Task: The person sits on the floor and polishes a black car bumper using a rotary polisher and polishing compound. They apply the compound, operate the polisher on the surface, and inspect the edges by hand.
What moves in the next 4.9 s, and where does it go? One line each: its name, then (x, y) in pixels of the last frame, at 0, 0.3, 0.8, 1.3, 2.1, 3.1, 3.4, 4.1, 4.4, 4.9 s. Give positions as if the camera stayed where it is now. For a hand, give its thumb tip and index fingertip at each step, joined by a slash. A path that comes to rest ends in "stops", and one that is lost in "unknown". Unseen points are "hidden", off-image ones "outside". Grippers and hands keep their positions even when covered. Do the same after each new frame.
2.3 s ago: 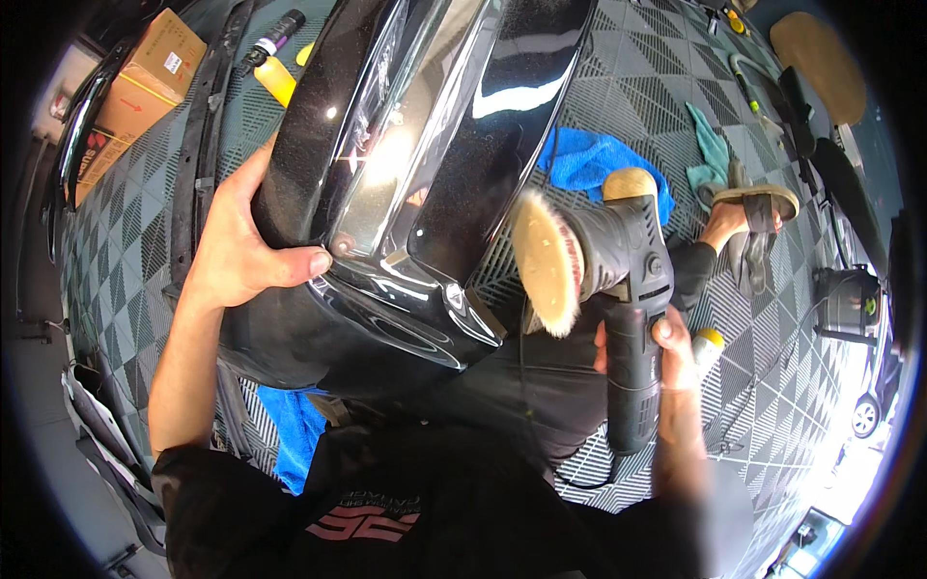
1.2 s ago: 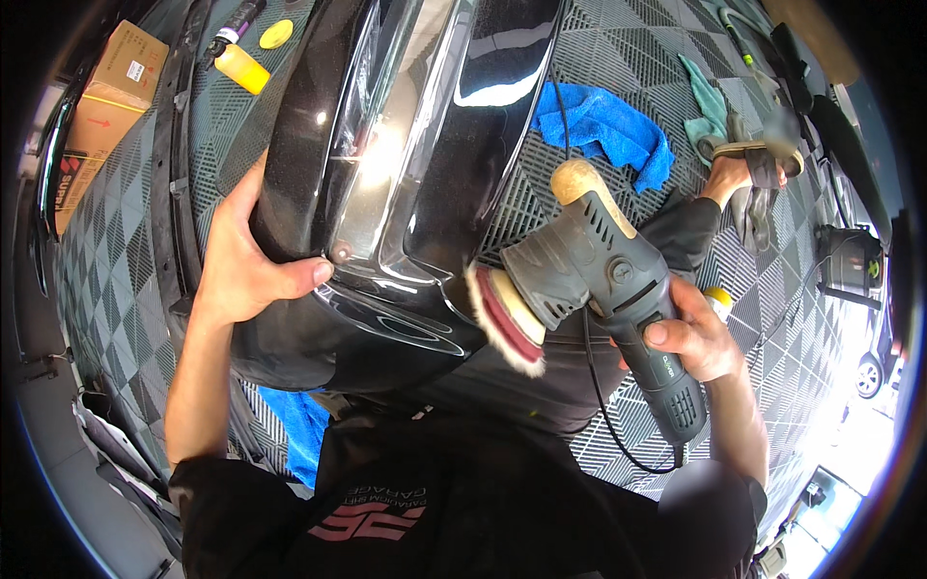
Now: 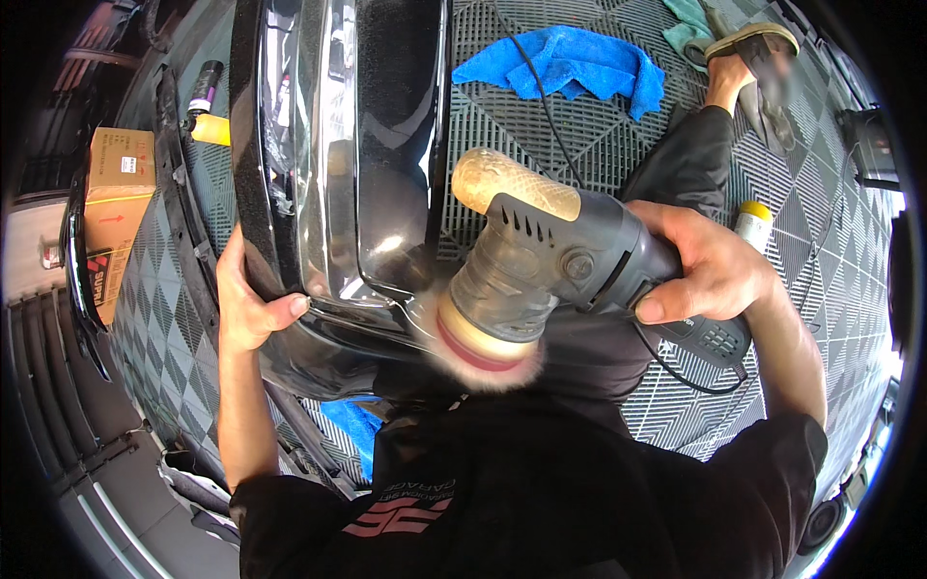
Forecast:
glossy black car bumper: (348, 188) (342, 193) (348, 193) (352, 195) (359, 200) (356, 199) (361, 204) (356, 204) (363, 206) (364, 199)
right hand: (638, 319)/(602, 245) (636, 310)/(595, 237) (640, 317)/(593, 241) (641, 311)/(592, 243) (642, 312)/(596, 240) (651, 322)/(601, 233) (656, 341)/(601, 247) (655, 328)/(596, 244) (667, 321)/(607, 236) (664, 339)/(598, 236)

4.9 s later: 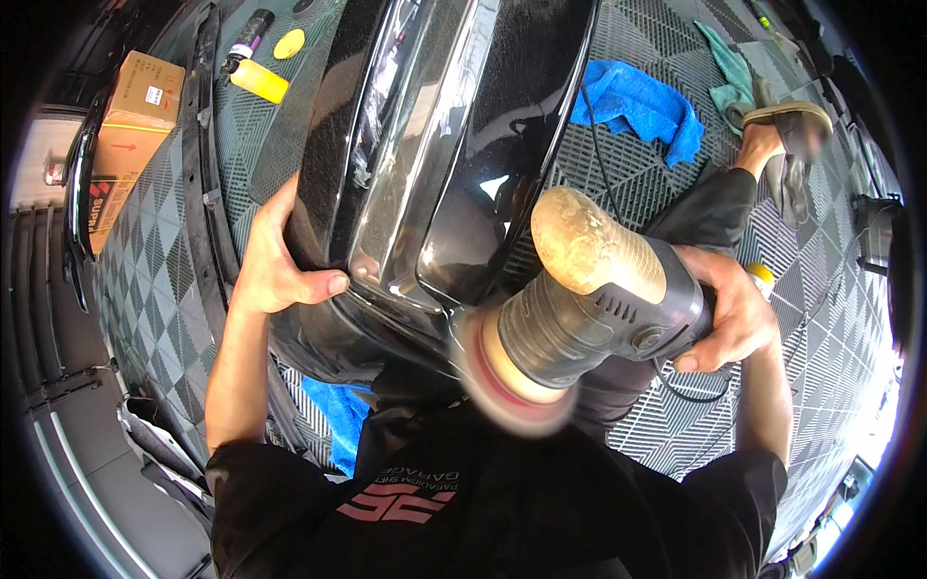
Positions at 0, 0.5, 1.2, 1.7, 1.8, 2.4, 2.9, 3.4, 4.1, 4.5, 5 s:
glossy black car bumper: (423, 181) (425, 183) (414, 168) (405, 145) (408, 141) (401, 138) (398, 131) (396, 124) (390, 122) (390, 120) (381, 114)
corded rotary polisher with wool pad: (616, 307) (619, 316) (632, 302) (659, 247) (662, 247) (657, 242) (667, 224) (644, 209) (638, 183) (635, 173) (623, 166)
left hand: (343, 280)/(343, 170) (345, 284)/(331, 162) (323, 283)/(326, 155) (321, 236)/(333, 116) (325, 234)/(337, 116) (312, 232)/(336, 107) (315, 211)/(335, 102) (315, 196)/(336, 92) (314, 183)/(334, 87) (318, 182)/(336, 94) (310, 175)/(333, 87)
right hand: (678, 371)/(639, 268) (687, 374)/(638, 277) (693, 371)/(664, 261) (643, 349)/(735, 232) (635, 346)/(730, 233) (628, 340)/(729, 240) (633, 335)/(732, 227) (616, 331)/(715, 221) (611, 313)/(711, 202) (609, 305)/(711, 196) (596, 301)/(697, 191)

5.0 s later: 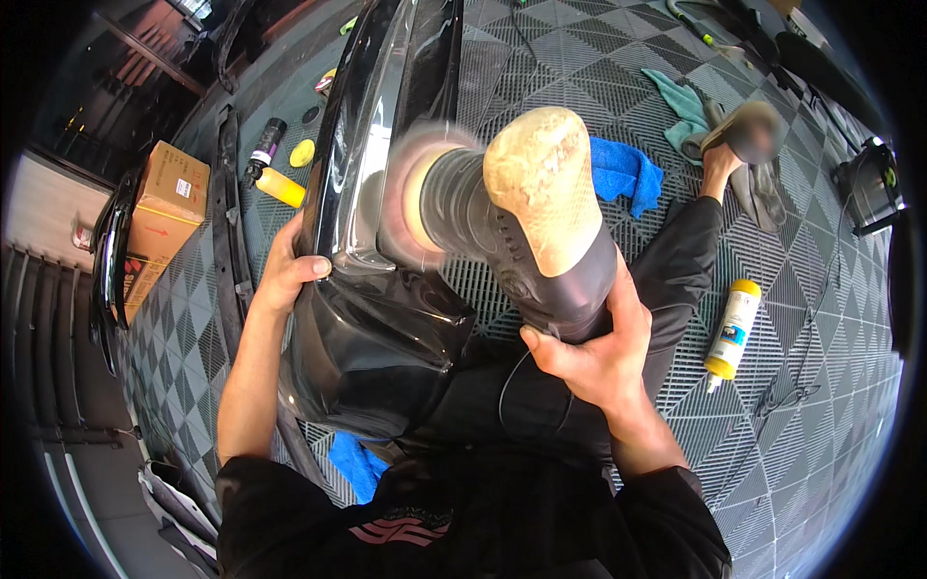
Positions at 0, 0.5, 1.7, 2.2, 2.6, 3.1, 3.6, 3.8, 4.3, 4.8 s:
glossy black car bumper: (374, 220) (383, 218) (370, 215) (368, 208) (361, 205) (327, 212) (312, 223) (311, 238) (303, 264) (308, 256)
corded rotary polisher with wool pad: (529, 229) (531, 216) (531, 224) (539, 209) (528, 225) (628, 230) (638, 243) (613, 223) (525, 229) (510, 225)
left hand: (327, 265)/(339, 201) (337, 267)/(345, 206) (323, 258)/(338, 201) (320, 252)/(334, 196) (315, 247)/(331, 195) (269, 269)/(293, 198) (260, 313)/(262, 223) (266, 333)/(256, 242) (259, 355)/(230, 263) (268, 347)/(239, 259)
right hand: (531, 331)/(593, 230) (527, 320)/(595, 218) (521, 326)/(590, 229) (523, 310)/(591, 217) (524, 323)/(593, 229) (652, 273)/(598, 221) (668, 246)/(616, 234) (644, 211)/(586, 198) (530, 205)/(506, 215) (489, 224)/(500, 216)

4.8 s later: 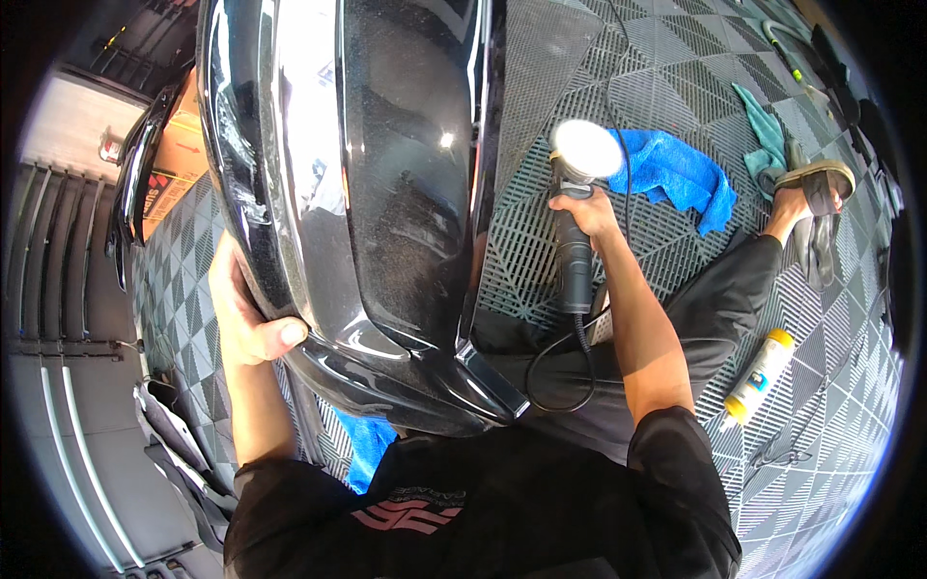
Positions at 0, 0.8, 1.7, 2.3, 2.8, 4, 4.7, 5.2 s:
glossy black car bumper: (362, 214) (393, 207) (381, 193) (390, 189) (392, 193) (386, 198) stops
left hand: (299, 328)/(272, 203) (330, 306)/(318, 188) (321, 310)/(338, 194) (330, 311)/(340, 190) (329, 313)/(345, 201) stops
right hand: (554, 202)/(565, 196) (544, 241)/(531, 236) (509, 323)/(491, 303) (502, 328)/(494, 309) (498, 335)/(497, 319) (492, 348)/(493, 325) (489, 366)/(493, 331) (489, 366)/(487, 325)

